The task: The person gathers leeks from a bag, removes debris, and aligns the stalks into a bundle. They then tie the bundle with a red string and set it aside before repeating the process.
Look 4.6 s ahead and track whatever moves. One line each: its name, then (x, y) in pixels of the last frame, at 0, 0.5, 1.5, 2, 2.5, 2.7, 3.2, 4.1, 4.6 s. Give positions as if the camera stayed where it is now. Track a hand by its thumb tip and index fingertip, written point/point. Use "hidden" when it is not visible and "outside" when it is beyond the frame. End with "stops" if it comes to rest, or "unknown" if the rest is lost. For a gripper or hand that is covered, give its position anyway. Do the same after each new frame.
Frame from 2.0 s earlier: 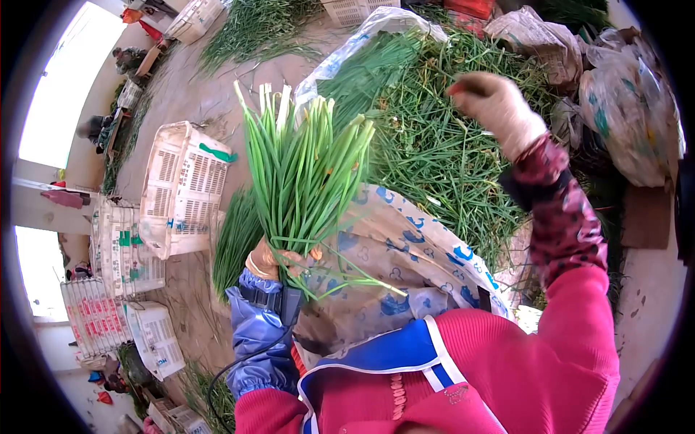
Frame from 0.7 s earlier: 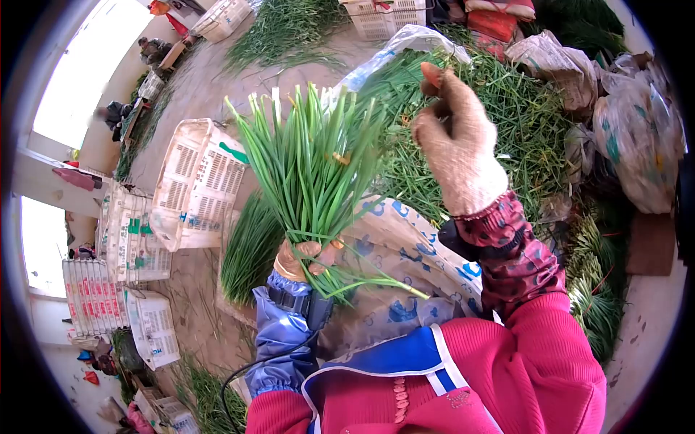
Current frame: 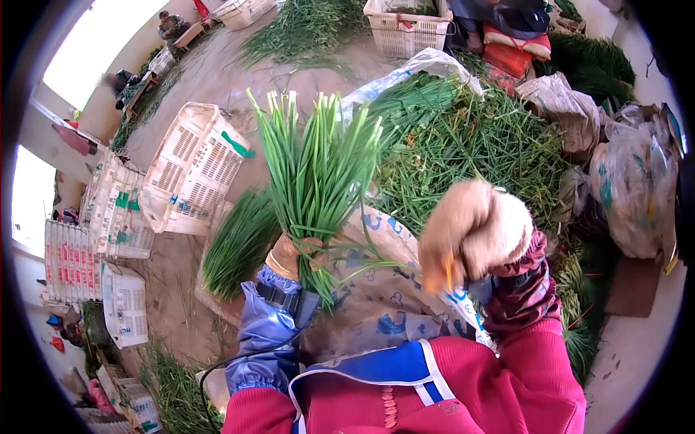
handful of green leeks: (313, 184) (333, 191) (302, 192) (305, 189) (305, 201) (301, 200) (295, 197) (308, 204) (282, 165)
left hand: (314, 245)/(330, 221) (332, 261)/(351, 227) (294, 249)/(316, 238) (294, 266)/(319, 240) (287, 278)/(305, 273) (283, 281)/(313, 270) (282, 279)/(301, 281) (297, 268)/(320, 257) (268, 210)/(297, 190)
right hand: (456, 276)/(428, 268) (371, 162)/(373, 145) (458, 192)/(460, 180) (388, 173)/(390, 134) (476, 153)/(473, 143) (483, 197)/(488, 177) (404, 176)/(396, 181) (397, 168)/(388, 160) (450, 162)/(443, 154)

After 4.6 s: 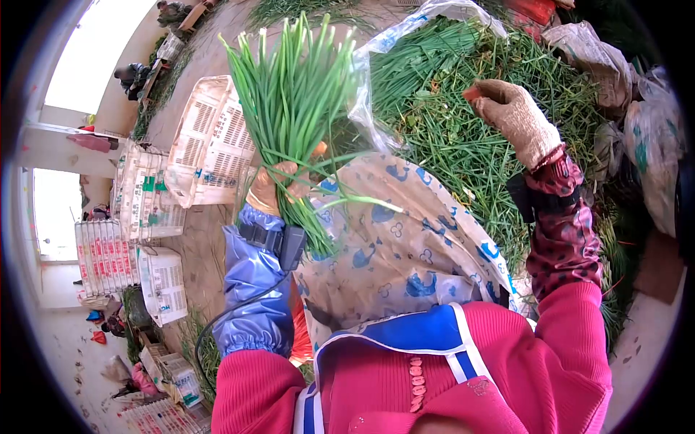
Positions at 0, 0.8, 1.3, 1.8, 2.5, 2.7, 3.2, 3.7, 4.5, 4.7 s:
handful of green leeks: (289, 122) (308, 106) (408, 196) (406, 222) (408, 215) (417, 216) (407, 219) (401, 225) (387, 233) (384, 236)
left hand: (278, 171)/(309, 145) (322, 168)/(327, 143) (352, 241)/(375, 196) (348, 249)/(333, 177) (409, 237)/(413, 202) (419, 241)/(421, 211) (397, 206)/(395, 175) (401, 188)/(401, 172) (398, 174)/(396, 165) (404, 151)/(408, 149)
right hand: (475, 105)/(468, 96) (431, 81)/(421, 74) (458, 127)/(431, 115) (446, 117)/(393, 127) (485, 226)/(466, 182) (457, 193)/(447, 145) (424, 163)/(418, 150) (421, 163)/(417, 153) (400, 183)/(397, 148) (400, 182)/(399, 161)

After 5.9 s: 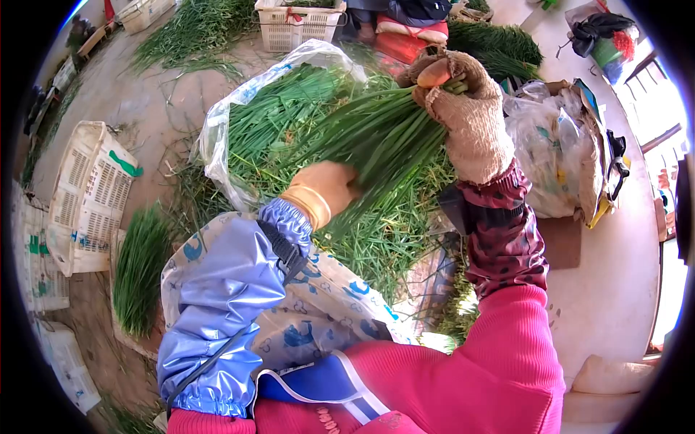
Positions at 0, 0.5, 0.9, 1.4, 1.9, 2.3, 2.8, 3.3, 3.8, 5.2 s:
handful of green leeks: (380, 136) (322, 125) (287, 154) (257, 163) (245, 177) (236, 182) (238, 158) (266, 168) (285, 173) (242, 179)
left hand: (358, 192)/(346, 181) (300, 180)/(377, 201) (290, 222)/(339, 211) (271, 224)/(283, 205) (262, 239)/(276, 212) (246, 229)/(267, 214) (256, 239)/(260, 212) (283, 242)/(287, 216) (282, 265)/(282, 233) (174, 190)/(209, 148)
right hand: (424, 90)/(428, 76) (332, 222)/(312, 211) (302, 312)/(282, 311) (307, 264)/(296, 245) (281, 209)/(275, 192) (296, 200)/(285, 187) (317, 202)/(324, 164) (313, 168)/(313, 133) (400, 96)/(395, 88) (384, 215)/(393, 183)

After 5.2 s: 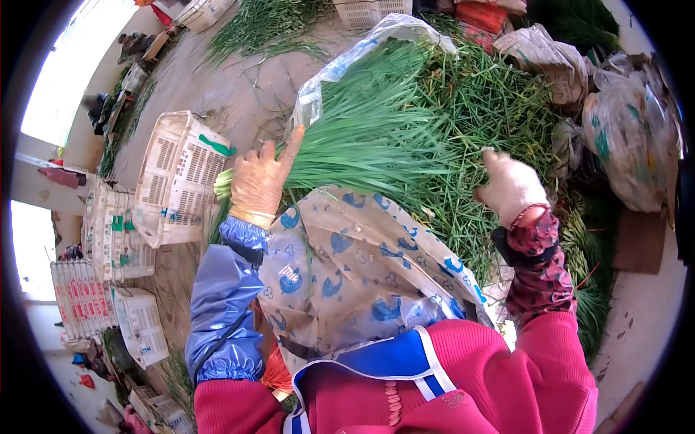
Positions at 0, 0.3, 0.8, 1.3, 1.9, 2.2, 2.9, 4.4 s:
handful of green leeks: (337, 154) (344, 163) (304, 169) (257, 247) (283, 258) (272, 262) (284, 264) (240, 241)
left hand: (267, 166)/(300, 125) (319, 163)/(329, 143) (249, 204)/(161, 176) (252, 221)/(232, 183) (271, 222)/(261, 207) (263, 234)/(256, 211) (282, 236)/(274, 211) (183, 215)/(179, 180)
right hand: (481, 192)/(491, 159) (346, 204)/(328, 101) (316, 209)/(321, 145) (277, 278)/(271, 227) (218, 213)/(215, 199) (228, 202)/(225, 181) (234, 214)/(242, 200) (239, 237)/(203, 184)

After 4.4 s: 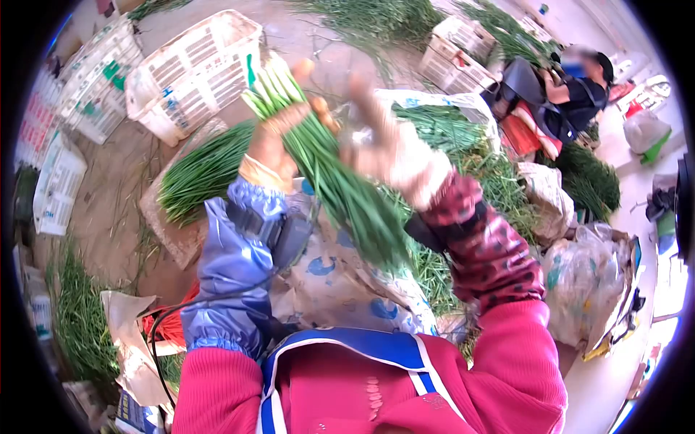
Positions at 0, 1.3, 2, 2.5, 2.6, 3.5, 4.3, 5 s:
handful of green leeks: (331, 174) (235, 147) (198, 175) hidden hidden hidden hidden hidden
stacked bundle of leeks: (206, 171) (206, 171) (206, 171) (220, 161) (209, 166) (204, 188) (210, 186) (210, 189)
red string tie: hidden (192, 229) (206, 220) (194, 244) (194, 244) (194, 244) (168, 158) hidden
left hand: (306, 105)/(309, 73) (200, 222)/(199, 220) (209, 217)/(203, 209) (186, 190)/(181, 165) (185, 190)/(181, 168) (185, 192)/(176, 181) stops
right hand: (343, 170)/(343, 99) (254, 149)/(235, 133) (197, 189)/(179, 172) (197, 191)/(186, 169) (191, 177)/(184, 163) (182, 177)/(177, 178) (177, 160)/(183, 156) (176, 172)/(173, 166)

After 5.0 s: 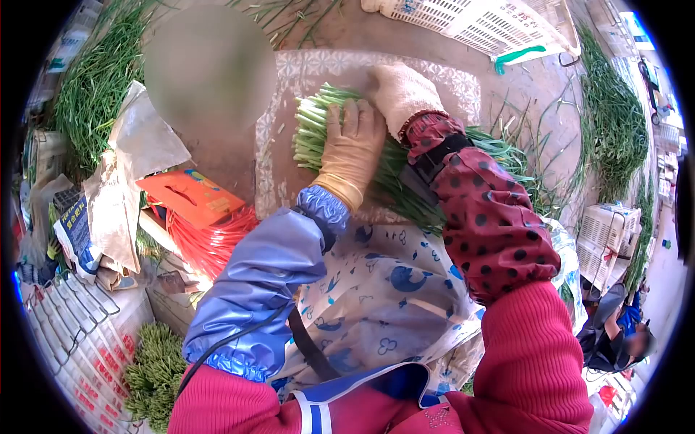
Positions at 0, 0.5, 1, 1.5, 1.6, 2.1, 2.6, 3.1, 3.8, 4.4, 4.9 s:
stacked bundle of leeks: (393, 157) (395, 159) (401, 154) (401, 156) (401, 156) (409, 158) (405, 163) (406, 162) (430, 153) (435, 155) (428, 156)
red string tie: hidden hidden (395, 84) (379, 77) (370, 79) (379, 100) (336, 197) (356, 246) (373, 106) (373, 104) (376, 93)
left hand: (366, 133)/(370, 108) (364, 136)/(369, 111) (366, 133)/(376, 105) (368, 134)/(377, 106) (368, 134)/(374, 106) (368, 167)/(382, 121) (302, 225)/(330, 220) (340, 233)/(342, 229) (359, 131)/(365, 150) (365, 124)/(370, 141) (371, 112)/(374, 127)
right hand: (378, 90)/(377, 72) (382, 97)/(383, 95) (401, 79)/(420, 80) (378, 79)/(385, 71) (369, 87)/(374, 78) (374, 103)/(381, 100) (372, 103)/(382, 97) (372, 104)/(383, 95) (380, 103)/(387, 98) (379, 103)/(382, 100) (382, 111)/(371, 108)

